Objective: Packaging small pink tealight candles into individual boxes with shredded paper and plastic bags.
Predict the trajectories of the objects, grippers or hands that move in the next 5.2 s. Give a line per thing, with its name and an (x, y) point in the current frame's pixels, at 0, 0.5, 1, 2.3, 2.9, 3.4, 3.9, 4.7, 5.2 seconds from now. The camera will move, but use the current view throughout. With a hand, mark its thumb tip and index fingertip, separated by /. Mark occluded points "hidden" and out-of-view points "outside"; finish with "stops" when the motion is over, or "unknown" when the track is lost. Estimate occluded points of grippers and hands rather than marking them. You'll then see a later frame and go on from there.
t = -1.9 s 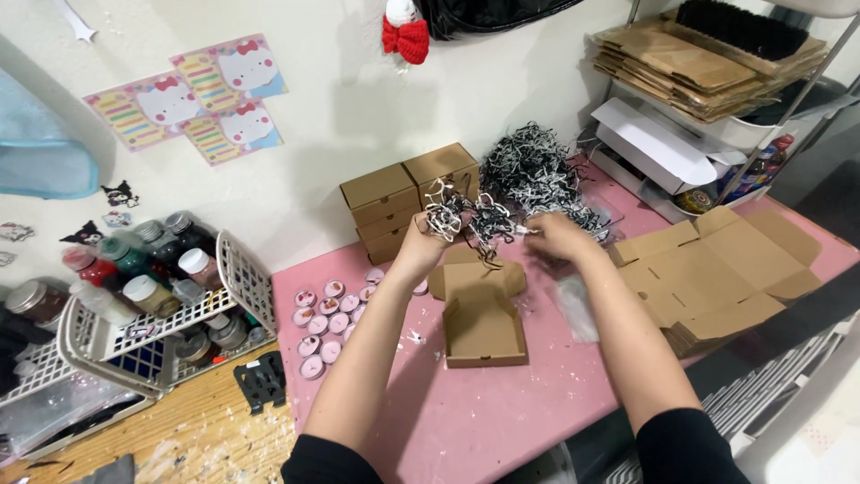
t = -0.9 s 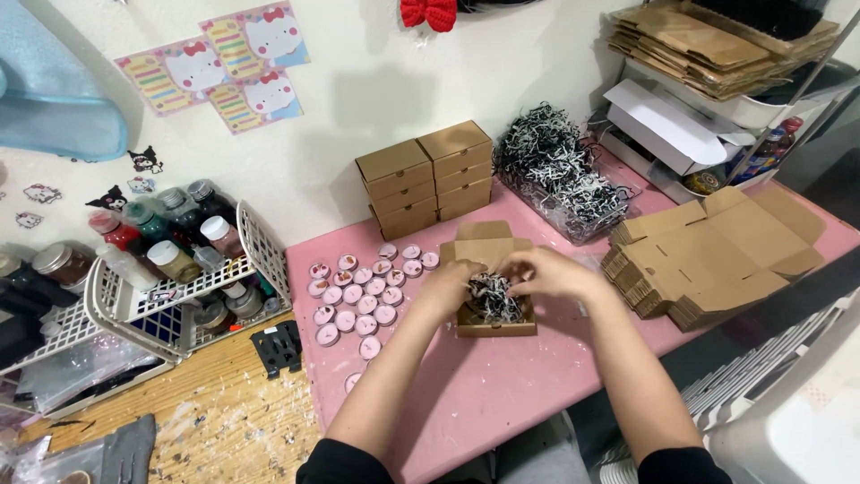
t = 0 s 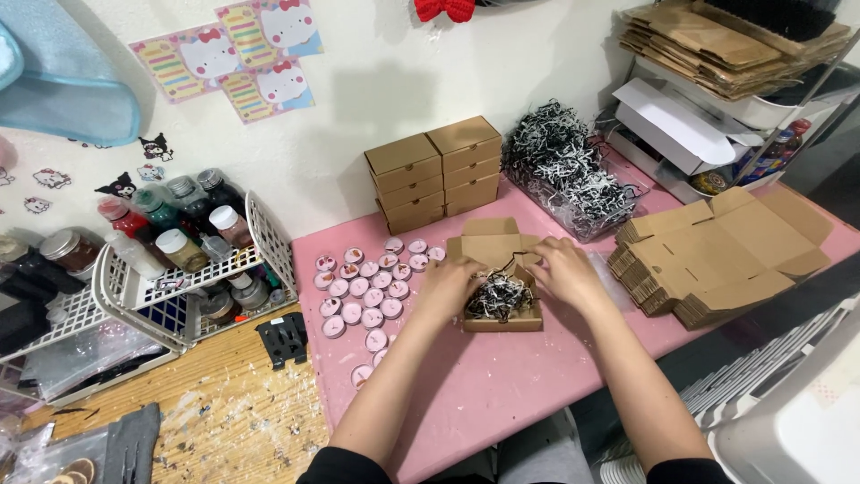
brown cardboard box: (501, 298) (501, 298) (505, 298) (514, 299) (513, 300) (499, 295) (498, 283) (504, 276) (504, 276)
bunch of black and white shredded paper: (499, 294) (502, 295) (491, 297) (520, 294) (499, 298) (499, 298) (486, 287) (499, 274) (499, 274)
clear plastic bag: (607, 281) (607, 281) (607, 281) (602, 271) (564, 255) (472, 258) (446, 253) (458, 321) (457, 333)
left hand: (482, 285)/(483, 269) (511, 341)/(498, 312) (458, 286)/(459, 267) (512, 325)/(520, 297) (499, 295)/(489, 260) (446, 263)/(443, 251) (419, 248)/(414, 240) (465, 306)/(461, 292) (462, 300)/(458, 303)
right hand: (524, 270)/(527, 253) (526, 286)/(517, 285) (505, 308)/(490, 287) (586, 288)/(593, 280) (569, 263)/(571, 256) (494, 281)/(511, 239) (468, 322)/(494, 237) (476, 319)/(480, 303) (474, 324)/(481, 321)

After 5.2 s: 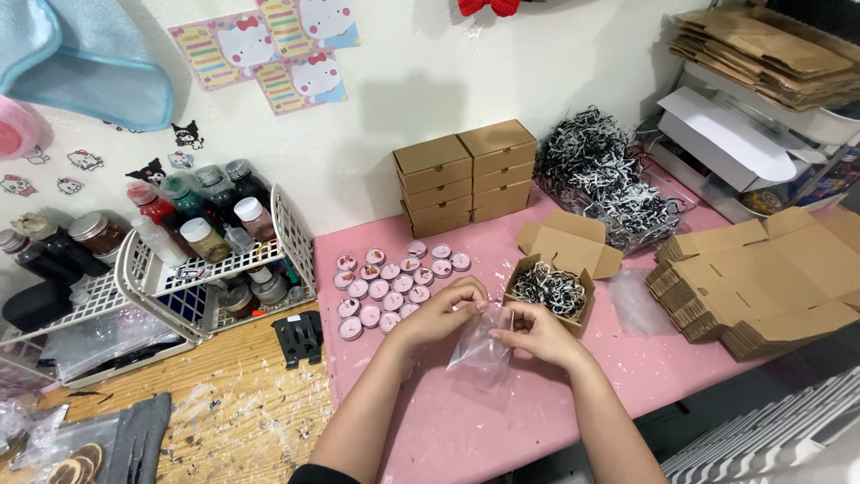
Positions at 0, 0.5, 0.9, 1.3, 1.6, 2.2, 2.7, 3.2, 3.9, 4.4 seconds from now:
brown cardboard box: (552, 292) (552, 292) (552, 292) (552, 292) (552, 292) (552, 292) (552, 292) (552, 292) (528, 284) (544, 296)
bunch of black and white shredded paper: (551, 289) (551, 289) (551, 289) (551, 289) (551, 289) (551, 289) (551, 289) (551, 289) (523, 281) (530, 295)
clear plastic bag: (481, 346) (478, 335) (476, 318) (469, 343) (470, 348) (483, 344) (481, 340) (482, 292) (546, 234) (521, 287)
pink tealight candle: (461, 261) (461, 261) (461, 261) (461, 261) (459, 270) (438, 330) (455, 376) (472, 316) (560, 261) (542, 298)
left hand: (485, 312)/(481, 315) (480, 293)/(478, 300) (465, 275)/(460, 285) (467, 304)/(464, 307) (470, 321)/(471, 320) (474, 328)/(476, 323) (475, 318)/(476, 313) (460, 274)/(462, 272) (513, 317)/(513, 287) (501, 313)/(486, 275)
right hand: (495, 338)/(503, 335) (499, 351)/(491, 316) (496, 345)/(497, 348) (487, 297)/(484, 273) (460, 275)/(470, 239) (494, 300)/(470, 272) (496, 305)/(475, 283) (503, 311)/(495, 297) (560, 249)/(573, 229) (532, 291)/(533, 271)

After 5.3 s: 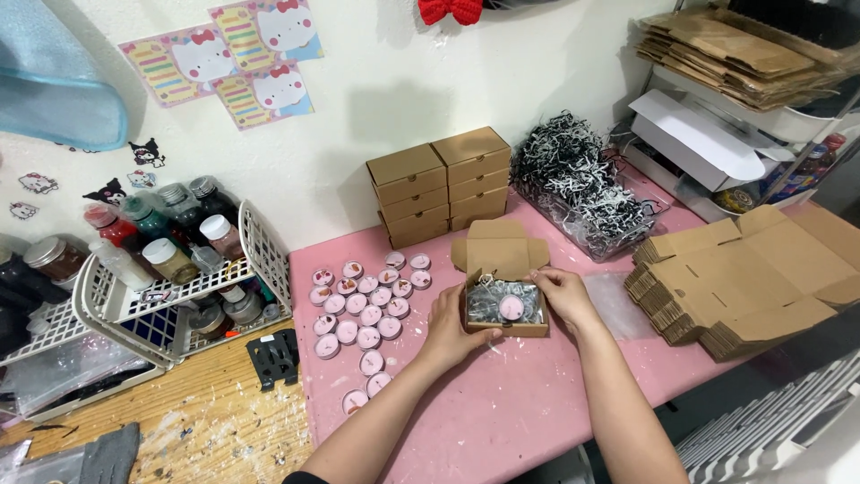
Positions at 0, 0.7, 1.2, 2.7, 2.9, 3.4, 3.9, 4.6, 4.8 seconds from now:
brown cardboard box: (505, 302) (506, 304) (495, 287) (483, 285) (483, 285) (482, 285) (482, 280) (496, 173) (471, 137)
clear plastic bag: (507, 304) (505, 305) (494, 290) hidden hidden hidden hidden hidden hidden
pink tealight candle: (511, 308) (512, 308) (501, 291) hidden hidden hidden hidden hidden hidden
left hand: (498, 336)/(464, 278) (501, 341)/(462, 281) (492, 321)/(447, 262) (471, 292)/(451, 270) (469, 293)/(451, 269) (457, 289)/(455, 280) (459, 291)/(454, 276) (479, 209)/(457, 167) (451, 165)/(441, 139)
right hand: (533, 273)/(526, 278) (529, 274)/(529, 268) (532, 270)/(539, 253) (496, 293)/(505, 266) (496, 292)/(506, 267) (509, 279)/(510, 279) (494, 306)/(502, 269) (525, 183)/(530, 159) (504, 138)/(501, 121)

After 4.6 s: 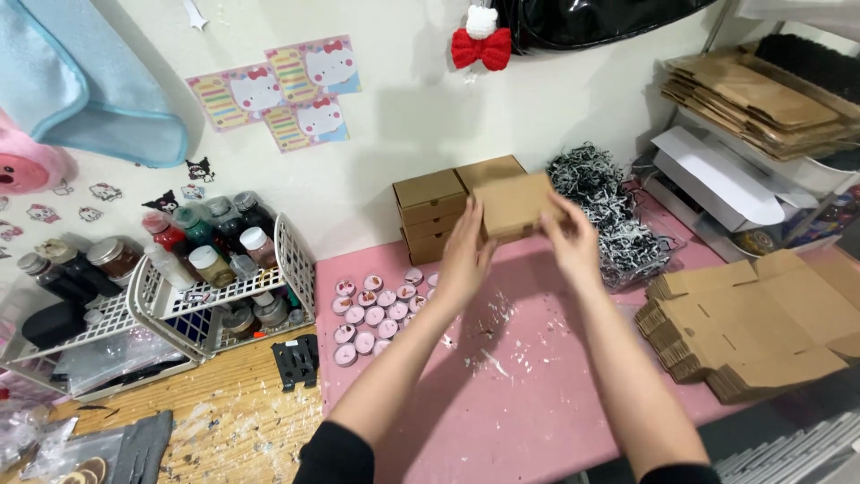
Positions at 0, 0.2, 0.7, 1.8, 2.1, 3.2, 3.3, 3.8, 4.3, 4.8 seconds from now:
brown cardboard box: (515, 206) (492, 169) (487, 165) (490, 158) stops
brown cardboard box: (757, 319) (757, 319) (757, 319) (780, 315) (784, 317) (582, 260) (542, 273) (506, 304) (509, 304) (511, 320)
left hand: (496, 241)/(477, 199) (471, 195)/(462, 168) (468, 186)/(460, 162) (646, 340)/(653, 314) (669, 350)/(677, 316) (539, 251)/(559, 241) (496, 257)/(501, 234) (499, 336)/(474, 278) (461, 303)/(454, 281) (485, 326)/(467, 286)
right hand: (543, 218)/(549, 194) (525, 171)/(523, 153) (517, 162)/(520, 148) (668, 307)/(676, 310) (688, 297)/(690, 298) (608, 331)/(605, 325) (557, 346)/(560, 342) (520, 369)/(514, 357) (577, 354)/(566, 285) (550, 347)/(565, 306)

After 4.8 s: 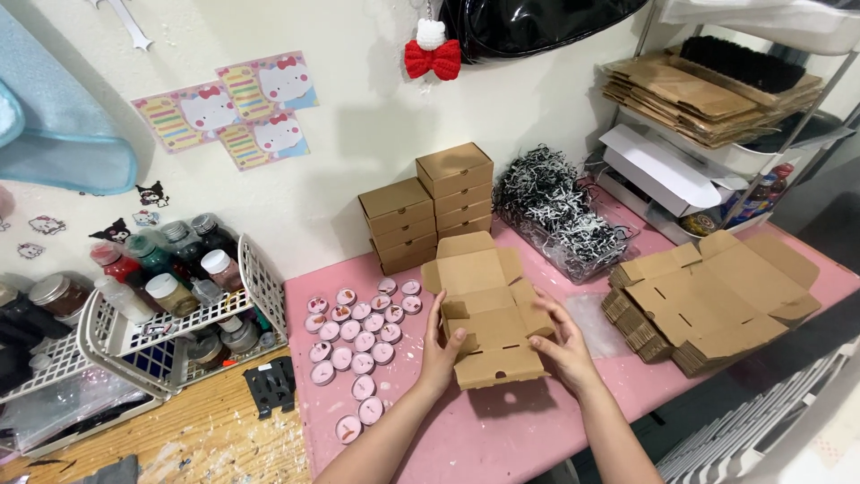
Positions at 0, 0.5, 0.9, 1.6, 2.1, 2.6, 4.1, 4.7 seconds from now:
bunch of black and white shredded paper: hidden hidden hidden hidden hidden hidden (568, 224) (513, 211)
left hand: (465, 329)/(444, 292) (456, 324)/(449, 304) (454, 350)/(446, 289) (489, 366)/(455, 304) (482, 349)/(450, 312) (476, 360)/(454, 316) (556, 234)/(560, 216) (513, 215)/(519, 209)
right hand: (528, 343)/(538, 302) (536, 337)/(554, 297) (525, 349)/(535, 295) (543, 343)/(529, 301) (526, 346)/(538, 295) (527, 354)/(530, 304) (576, 243)/(582, 202) (605, 243)/(602, 233)

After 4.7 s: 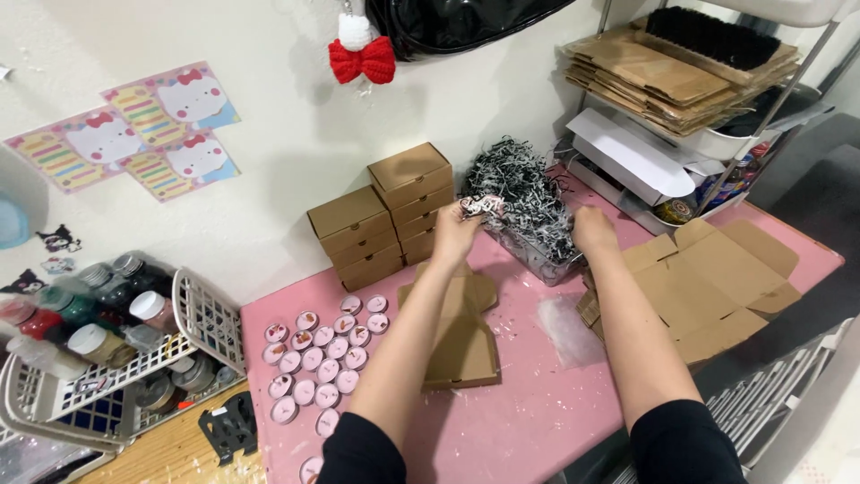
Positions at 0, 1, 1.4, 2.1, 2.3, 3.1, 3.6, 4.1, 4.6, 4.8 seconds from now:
bunch of black and white shredded paper: (481, 207) (452, 330) (446, 330) (446, 316) (450, 325) (453, 323) (455, 324) (460, 334) (464, 335) (473, 333)
left hand: (482, 211)/(488, 205) (428, 340)/(449, 293) (434, 324)/(439, 302) (418, 321)/(415, 312) (416, 319)/(416, 314) (428, 316)/(429, 312) (431, 320)/(427, 296) (432, 312)/(437, 308) (453, 326)/(452, 317) (468, 336)/(466, 327)
right hand: (581, 230)/(577, 220) (475, 328)/(463, 297) (459, 318)/(457, 310) (468, 308)/(468, 299) (480, 321)/(478, 315) (481, 331)/(480, 323) (479, 312)/(479, 308) (476, 331)/(462, 317) (479, 315)/(477, 288) (531, 281)/(535, 272)

